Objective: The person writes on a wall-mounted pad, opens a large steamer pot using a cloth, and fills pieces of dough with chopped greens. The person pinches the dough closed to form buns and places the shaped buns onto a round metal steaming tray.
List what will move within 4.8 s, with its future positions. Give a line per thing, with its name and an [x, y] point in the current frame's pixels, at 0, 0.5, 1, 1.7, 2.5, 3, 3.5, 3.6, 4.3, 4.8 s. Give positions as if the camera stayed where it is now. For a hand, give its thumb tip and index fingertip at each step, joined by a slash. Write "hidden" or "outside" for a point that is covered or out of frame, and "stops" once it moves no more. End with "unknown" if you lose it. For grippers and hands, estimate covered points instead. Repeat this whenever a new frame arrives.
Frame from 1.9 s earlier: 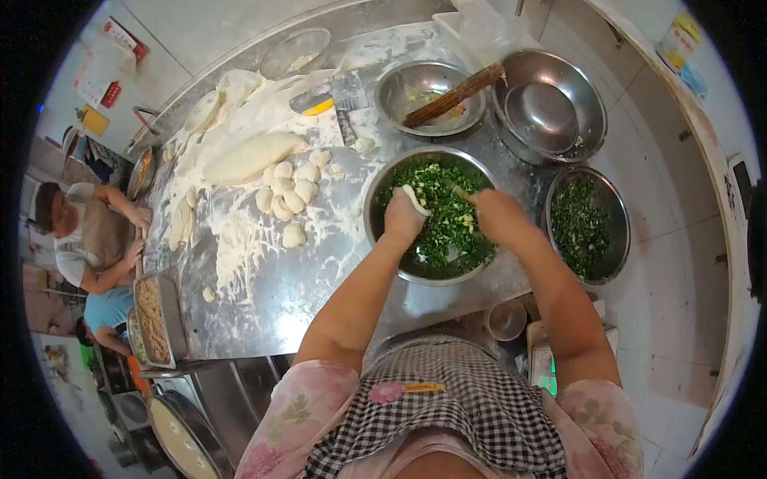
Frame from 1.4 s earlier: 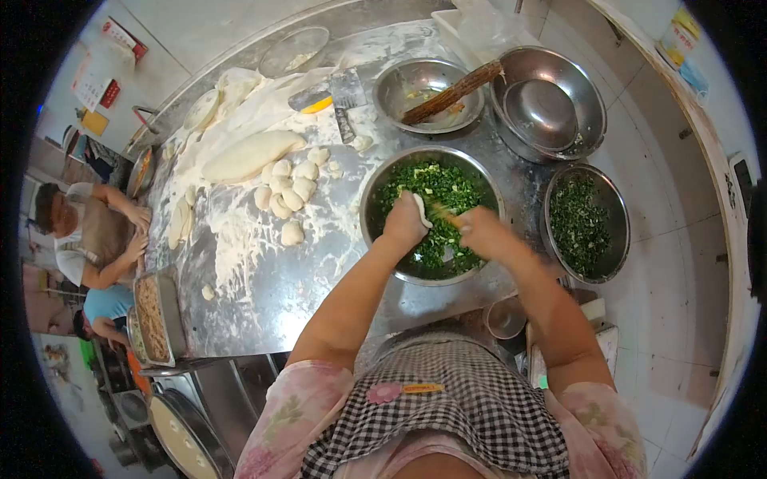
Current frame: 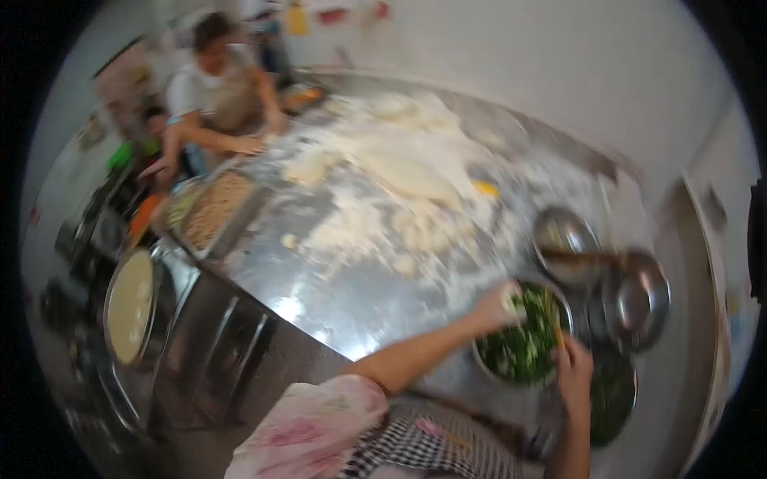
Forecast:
wooden filling spatula: [557, 329] [560, 315] [530, 330] [530, 352] [542, 364] stops
white dough bun: [513, 302] [517, 338] [508, 313] [500, 305] [413, 311] [376, 308] [260, 360] [221, 353] [124, 342] [128, 349]
left hand: [523, 314]/[519, 291] [529, 363]/[549, 319] [526, 331]/[529, 313] [518, 321]/[519, 303] [409, 325]/[421, 273] [372, 319]/[371, 305] [225, 334]/[241, 343] [187, 339]/[199, 342] [113, 329]/[108, 327] [305, 275]/[309, 263]
right hand: [560, 347]/[559, 332] [539, 343]/[543, 322] [565, 356]/[560, 334] [550, 352]/[551, 334] [414, 310]/[413, 295] [363, 313]/[357, 306] [363, 352]/[361, 353] [340, 352]/[338, 353] [245, 332]/[247, 330] [352, 355]/[357, 365]

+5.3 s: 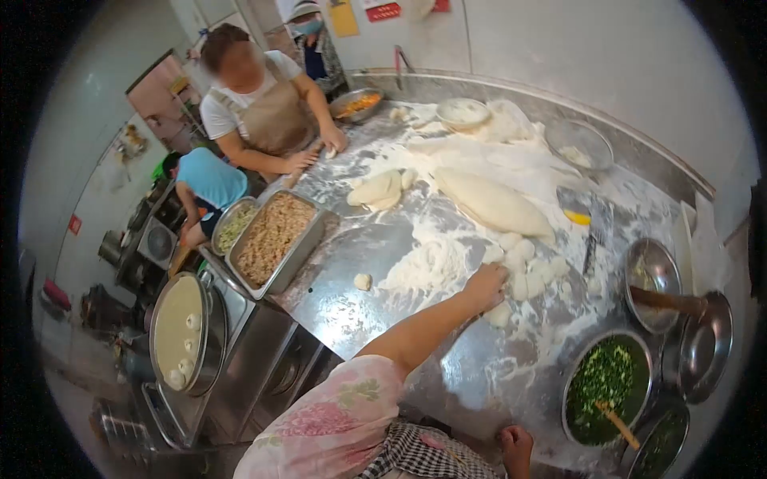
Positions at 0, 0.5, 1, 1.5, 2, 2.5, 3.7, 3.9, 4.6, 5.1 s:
white dough bun: [500, 285] hidden hidden hidden [440, 360] [440, 360] [440, 360] [440, 360] [449, 371] [497, 377]
small dough scrap: [362, 281] [362, 281] [362, 281] [362, 281] [362, 281] [422, 357] [367, 262] stops
left hand: [497, 290]/[500, 278] [454, 354]/[461, 339] [465, 358]/[473, 335] [446, 373]/[457, 352] [402, 301]/[408, 288] [421, 363]/[431, 332] [465, 374]/[479, 341] [461, 355]/[467, 325] [439, 361]/[442, 356] [517, 401]/[520, 396]
right hand: [504, 432]/[503, 431] [500, 404]/[499, 400] [481, 411]/[480, 407] [481, 417]/[482, 413] [493, 390]/[494, 396] [425, 356]/[425, 347] [488, 390]/[493, 379] [476, 392]/[475, 391] [450, 381]/[457, 372] [613, 425]/[617, 421]

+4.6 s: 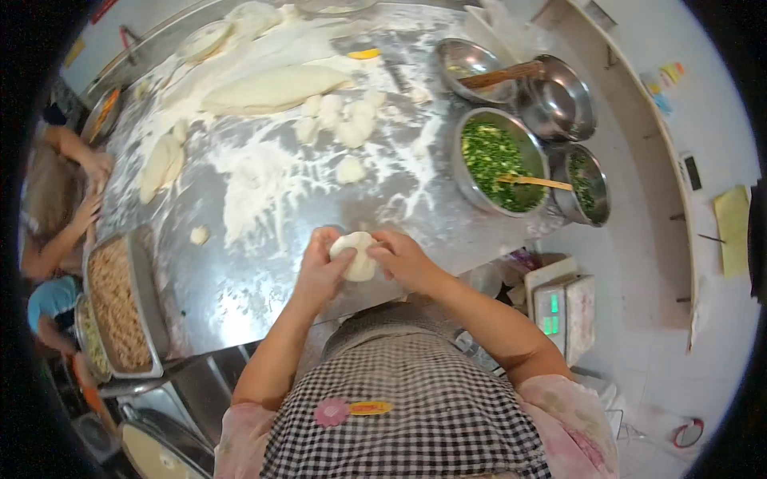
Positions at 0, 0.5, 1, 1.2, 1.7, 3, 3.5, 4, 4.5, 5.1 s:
wooden filling spatula: [536, 182] [523, 178] [519, 173] [521, 192] [499, 159] [505, 168] [503, 169] [508, 163] [517, 159] [537, 136]
white dough bun: [355, 255] [403, 221] [448, 183] [437, 172] [462, 140] [467, 161] [472, 159] [487, 149] [508, 146] [544, 160]
left hand: [344, 244]/[341, 240] [444, 217]/[442, 211] [501, 172]/[486, 162] [489, 164]/[475, 153] [499, 143]/[490, 133] [482, 168]/[470, 148] [481, 168]/[471, 146] [492, 156]/[488, 134] [530, 150]/[510, 132] [568, 180]/[549, 147]
right hand: [371, 252]/[368, 242] [534, 184]/[535, 179] [538, 180]/[534, 174] [538, 185]/[532, 178] [513, 173]/[508, 167] [520, 177]/[510, 171] [524, 175]/[513, 170] [533, 179]/[520, 163] [540, 175]/[531, 161] [576, 168]/[567, 149]

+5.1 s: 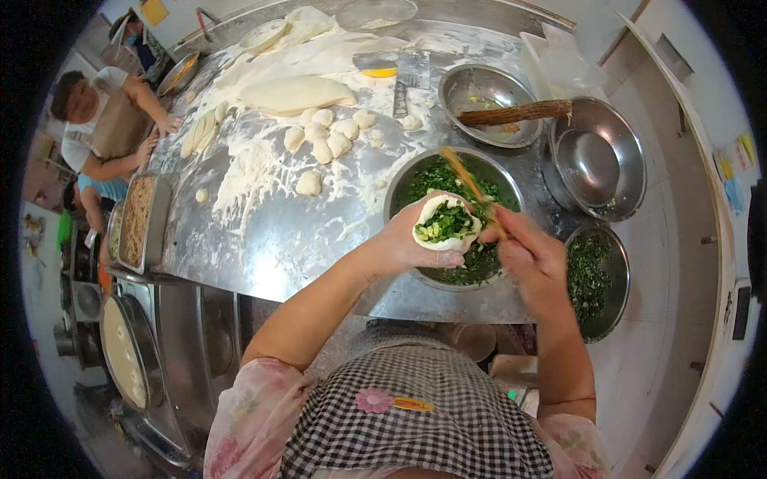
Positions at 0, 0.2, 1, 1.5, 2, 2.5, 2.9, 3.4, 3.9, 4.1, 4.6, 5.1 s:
wooden filling spatula: [473, 192] [461, 235] [501, 236] stops
white dough bun: [446, 224] [438, 223] [402, 219] [234, 300] [175, 339] [173, 340] [148, 395] [131, 395] stops
left hand: [463, 263]/[467, 209] [457, 252]/[462, 216] [423, 230]/[415, 207] [208, 318]/[210, 288] [163, 351]/[155, 332] [144, 333]/[157, 334] [134, 401]/[136, 394] [121, 392]/[117, 393] [147, 268]/[149, 258] [211, 195]/[214, 186] [281, 157]/[281, 146] [283, 233]/[286, 224]
right hand: [499, 250]/[488, 217] [506, 260]/[485, 235] [480, 240]/[470, 217] [230, 317]/[222, 300] [157, 344]/[151, 341] [142, 291]/[139, 294] [179, 321]/[181, 322] [161, 336]/[165, 334] [198, 304]/[206, 309] [269, 300]/[273, 301] [351, 304]/[353, 307] [316, 294]/[318, 293]

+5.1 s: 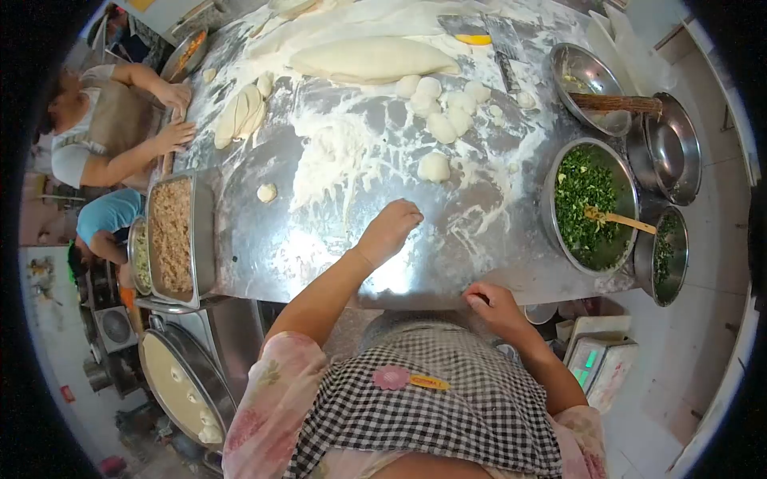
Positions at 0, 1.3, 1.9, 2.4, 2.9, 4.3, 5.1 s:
wooden filling spatula: [621, 220] [621, 220] [627, 222] [601, 213] [603, 201] [595, 210] [580, 214]
white dough bun: hidden [390, 236] [465, 244] hidden hidden [568, 185] [571, 190]
left hand: [409, 230]/[416, 220] [388, 231]/[376, 229] [479, 263]/[483, 234] [454, 240]/[445, 217] [462, 218]/[437, 190] [585, 195]/[581, 179] [571, 194]/[568, 180]
right hand: [473, 298]/[469, 295] [425, 265]/[425, 258] [594, 229]/[597, 219] [624, 225]/[623, 214] [633, 223]/[628, 216] [623, 234]/[616, 233] [604, 231]/[596, 218]

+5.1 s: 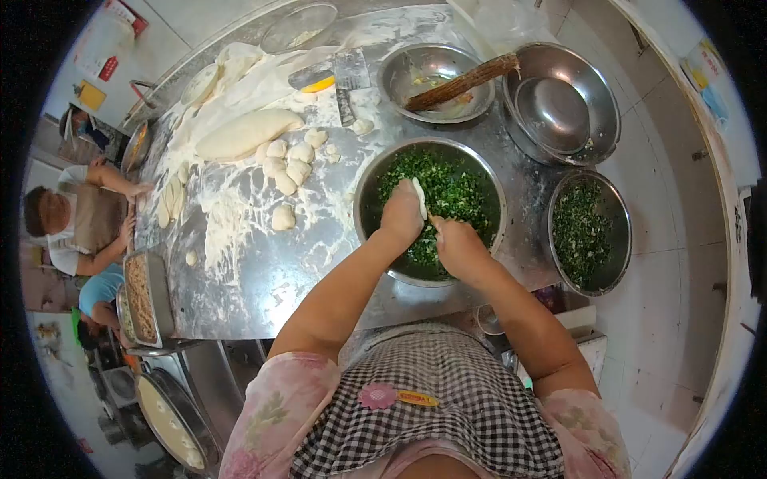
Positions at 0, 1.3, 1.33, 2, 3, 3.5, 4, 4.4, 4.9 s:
wooden filling spatula: [433, 220] [430, 223] [430, 223] [420, 216] [431, 179] [441, 210] [453, 211] [470, 213] [470, 213]
white dough bun: [418, 199] [416, 206] [417, 207] [406, 200] [402, 228] [390, 206] [389, 227] [295, 294] [212, 402]
left hand: [418, 203]/[413, 189] [416, 215]/[405, 190] [418, 216]/[407, 190] [415, 209]/[408, 182] [426, 267]/[427, 196] [405, 222]/[401, 196] [412, 236]/[397, 213] [307, 302]/[292, 270] [224, 402]/[200, 378]
right hand: [444, 234]/[433, 221] [442, 234]/[433, 229] [440, 237]/[432, 231] [451, 250]/[430, 213] [437, 235]/[428, 202] [482, 228]/[458, 206] [437, 221]/[426, 202] [321, 291]/[310, 275] [210, 400]/[200, 396]

